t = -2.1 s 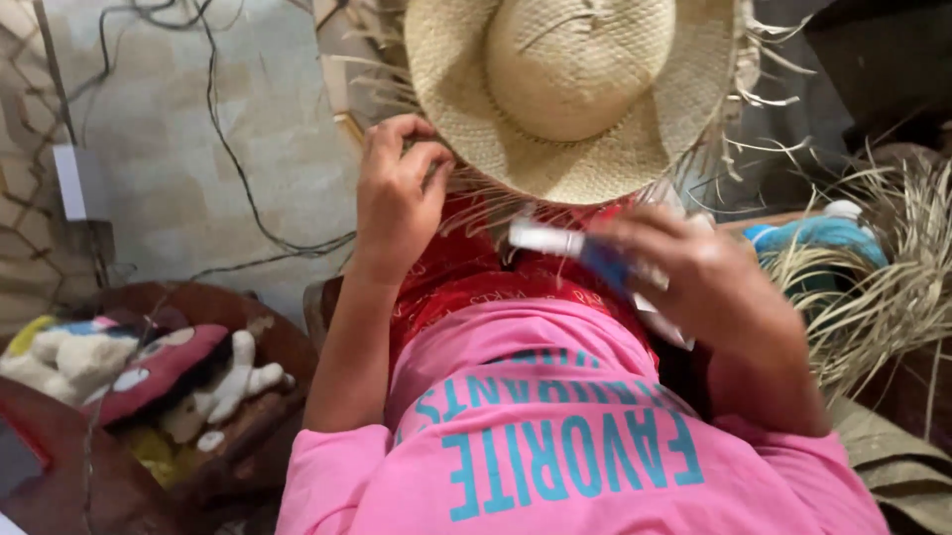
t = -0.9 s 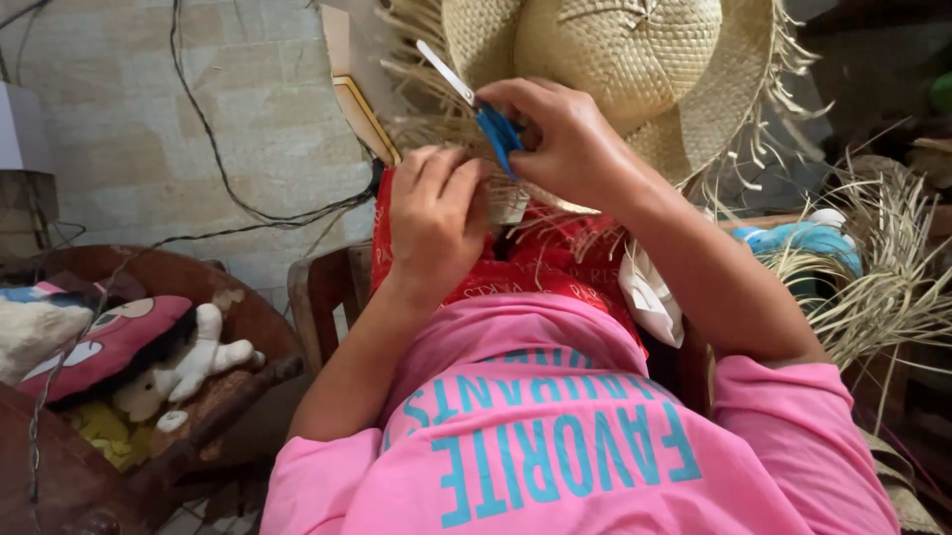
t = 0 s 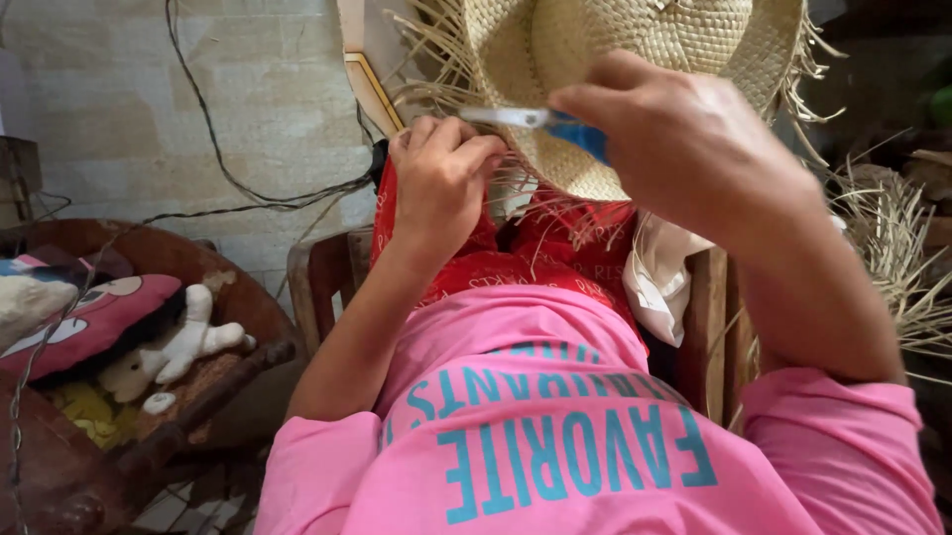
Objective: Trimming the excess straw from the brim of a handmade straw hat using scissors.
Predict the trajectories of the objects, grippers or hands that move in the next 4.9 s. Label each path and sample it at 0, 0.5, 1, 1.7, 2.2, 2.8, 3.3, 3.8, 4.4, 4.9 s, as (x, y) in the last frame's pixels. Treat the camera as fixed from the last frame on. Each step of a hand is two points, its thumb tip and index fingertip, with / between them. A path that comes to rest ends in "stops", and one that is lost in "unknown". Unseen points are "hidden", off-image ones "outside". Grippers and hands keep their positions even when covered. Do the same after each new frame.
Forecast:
woven straw hat: (625, 45) (627, 52) (626, 44) (626, 45) (623, 46) (631, 60) (625, 73) (667, 52) (400, 78) (395, 85)
blue-handled scissors: (553, 122) (570, 152) (566, 146) (561, 142) (540, 141) (601, 140) (641, 192) outside (652, 180) (530, 285)
left hand: (494, 158)/(501, 147) (496, 159)/(494, 155) (498, 149)/(495, 148) (495, 145)/(493, 145) (492, 153)/(500, 149) (497, 154)/(498, 141) (529, 173)/(527, 186) (607, 163)/(594, 176) (487, 196)/(473, 185) (459, 207)/(453, 204)
right hand: (597, 135)/(551, 96) (635, 168)/(607, 148) (632, 156)/(611, 141) (623, 150)/(603, 130) (604, 147)/(584, 122) (658, 192)/(606, 126) (645, 235)/(645, 173) (867, 178)/outside (603, 236)/(646, 157) (549, 345)/(510, 273)

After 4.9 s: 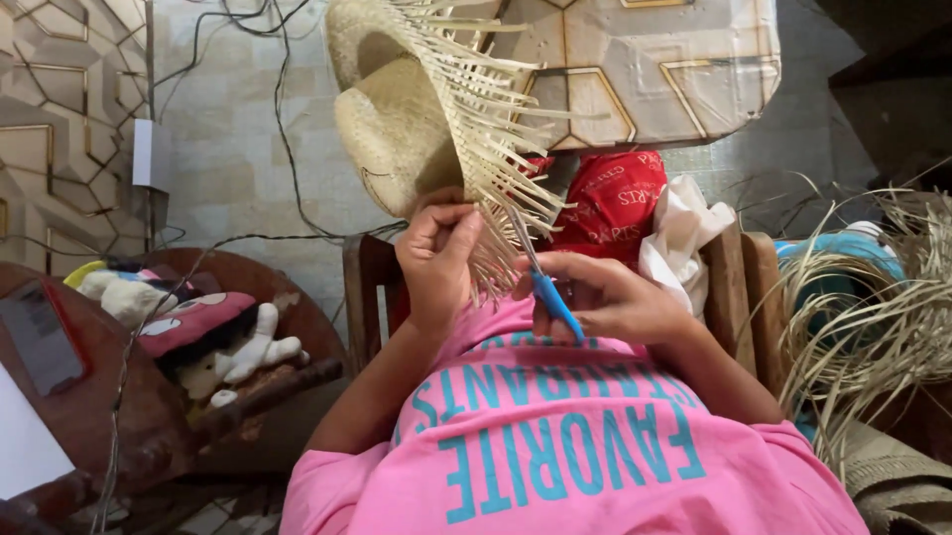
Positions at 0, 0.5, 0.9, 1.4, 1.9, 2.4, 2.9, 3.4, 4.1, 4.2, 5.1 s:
woven straw hat: (424, 119) (410, 126) (413, 125) (415, 126) (419, 126) (419, 124) (415, 134) (406, 167) (417, 185) stops
blue-handled scissors: (538, 275) (515, 276) (518, 275) (520, 282) (525, 275) (527, 277) (531, 277) (529, 270) (533, 269) (531, 270) (543, 267)
left hand: (478, 216)/(473, 214) (466, 212)/(467, 228) (475, 213)/(471, 231) (478, 210)/(470, 228) (485, 206)/(473, 190) (485, 206)/(481, 195) (490, 202)/(481, 195) (492, 196)/(478, 193) (503, 214)/(487, 204) (508, 214)/(491, 202) (484, 199)/(500, 217)
right hand: (557, 328)/(521, 267) (534, 322)/(504, 267) (538, 321)/(513, 264) (541, 332)/(514, 273) (538, 320)/(512, 266) (545, 325)/(516, 270) (541, 329)/(512, 273) (539, 326)/(515, 263) (540, 319)/(516, 258) (539, 318)/(518, 260) (550, 316)/(522, 259)

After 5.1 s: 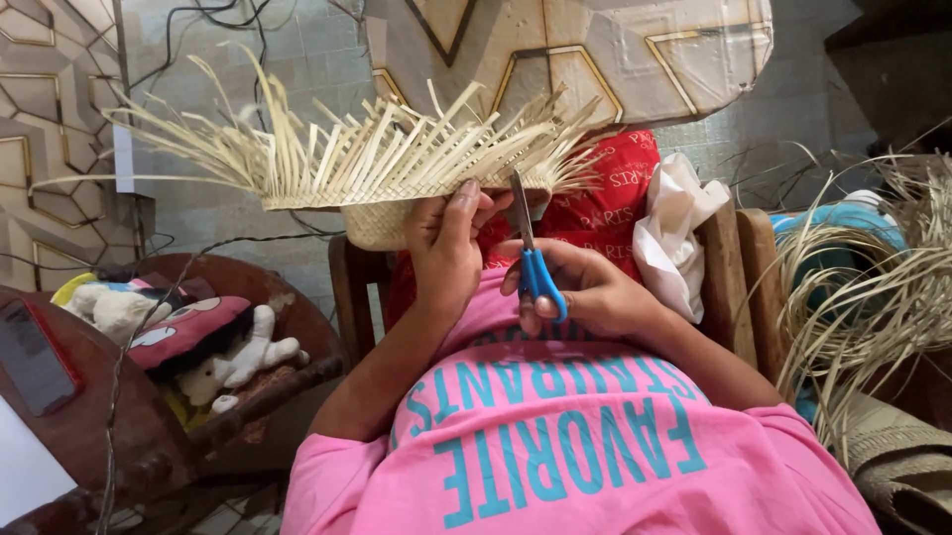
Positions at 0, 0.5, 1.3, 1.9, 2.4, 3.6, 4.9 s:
woven straw hat: (402, 178) (403, 178) (409, 184) (394, 174) (486, 188) stops
blue-handled scissors: (531, 256) (540, 256) (540, 250) (535, 251) (554, 222) (588, 156) (566, 219)
left hand: (467, 187)/(485, 205) (470, 192)/(488, 207) (484, 202)/(503, 213) (538, 152)/(564, 76) (517, 138)/(504, 77) (502, 169)/(498, 154) (559, 125)/(557, 115)
right hand: (541, 307)/(510, 248) (561, 308)/(516, 258) (551, 297)/(516, 245) (541, 291)/(511, 247) (556, 276)/(524, 218) (566, 216)/(557, 153) (567, 286)/(565, 194)

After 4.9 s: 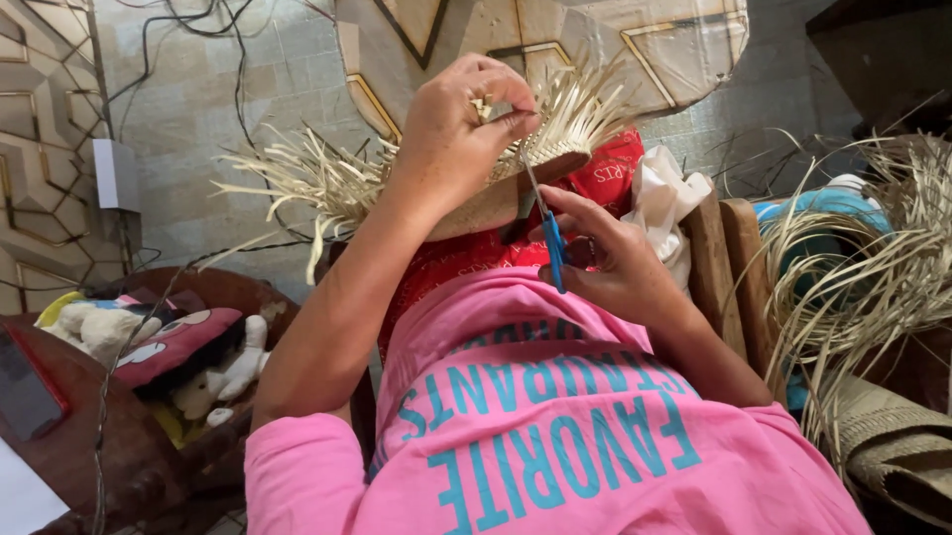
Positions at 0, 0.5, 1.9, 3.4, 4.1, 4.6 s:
woven straw hat: (469, 193) (477, 185) (436, 151) (436, 146) (429, 129) (432, 124)
blue-handled scissors: (546, 217) (555, 196) (584, 173) (585, 175) (592, 174) (596, 172)
left hand: (532, 124)/(529, 114) (556, 106)/(545, 97) (585, 87)/(584, 81) (592, 67)/(592, 68) (636, 56)/(631, 62) (644, 61)/(642, 59)
right hand: (551, 284)/(544, 192) (561, 259)/(547, 180) (591, 234)/(580, 156) (594, 235)/(579, 147) (589, 225)/(582, 148) (590, 221)/(590, 141)

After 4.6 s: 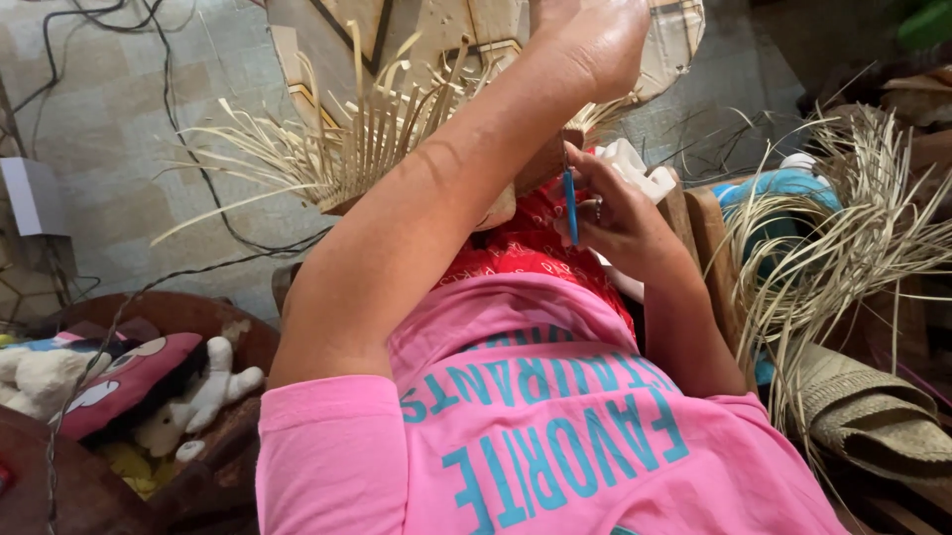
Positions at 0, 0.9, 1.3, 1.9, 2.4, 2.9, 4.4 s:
woven straw hat: (394, 134) (465, 169) (472, 176) (473, 181) (477, 178) (465, 178) (441, 172)
blue-handled scissors: (568, 181) (576, 179) (565, 185) (582, 182) (591, 169) (585, 170) (552, 179)
left hand: (609, 60)/(606, 58) (598, 66)/(596, 66) (600, 71)/(600, 66) (593, 59)/(596, 61) (584, 64)/(588, 85) (564, 72)/(567, 81) (518, 109)/(529, 108)
right hand: (565, 231)/(560, 150) (588, 231)/(571, 159) (559, 237)/(560, 155) (592, 231)/(579, 157) (618, 212)/(583, 155) (613, 205)/(569, 156) (575, 216)/(535, 165)

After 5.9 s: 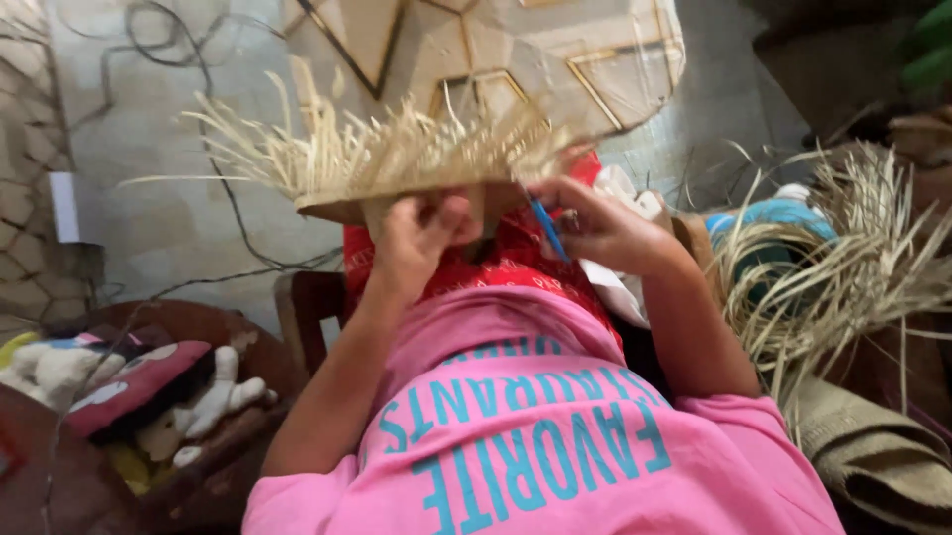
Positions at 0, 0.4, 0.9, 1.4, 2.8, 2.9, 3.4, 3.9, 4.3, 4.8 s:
woven straw hat: (424, 171) (269, 108) (465, 78) (473, 95) (508, 84) (508, 84) (539, 79) (548, 93) (532, 92) (539, 88)
blue-handled scissors: (538, 213) (678, 278) (608, 207) (516, 232) (500, 238) (500, 237) (518, 222) (504, 211) (508, 224) (506, 259)
left hand: (473, 211)/(472, 214) (447, 160)/(444, 143) (446, 171)/(450, 161) (438, 203)/(424, 203) (458, 174)/(453, 179) (459, 177)/(449, 184) (484, 193)/(474, 194) (485, 197)/(473, 197) (449, 189)/(439, 192) (451, 195)/(444, 181)
right hand: (545, 251)/(529, 196) (696, 292)/(654, 249) (635, 249)/(598, 189) (531, 266)/(504, 207) (515, 284)/(492, 223) (514, 282)/(492, 224) (541, 268)/(509, 222) (527, 255)/(507, 242) (522, 250)/(505, 243) (529, 296)/(507, 250)

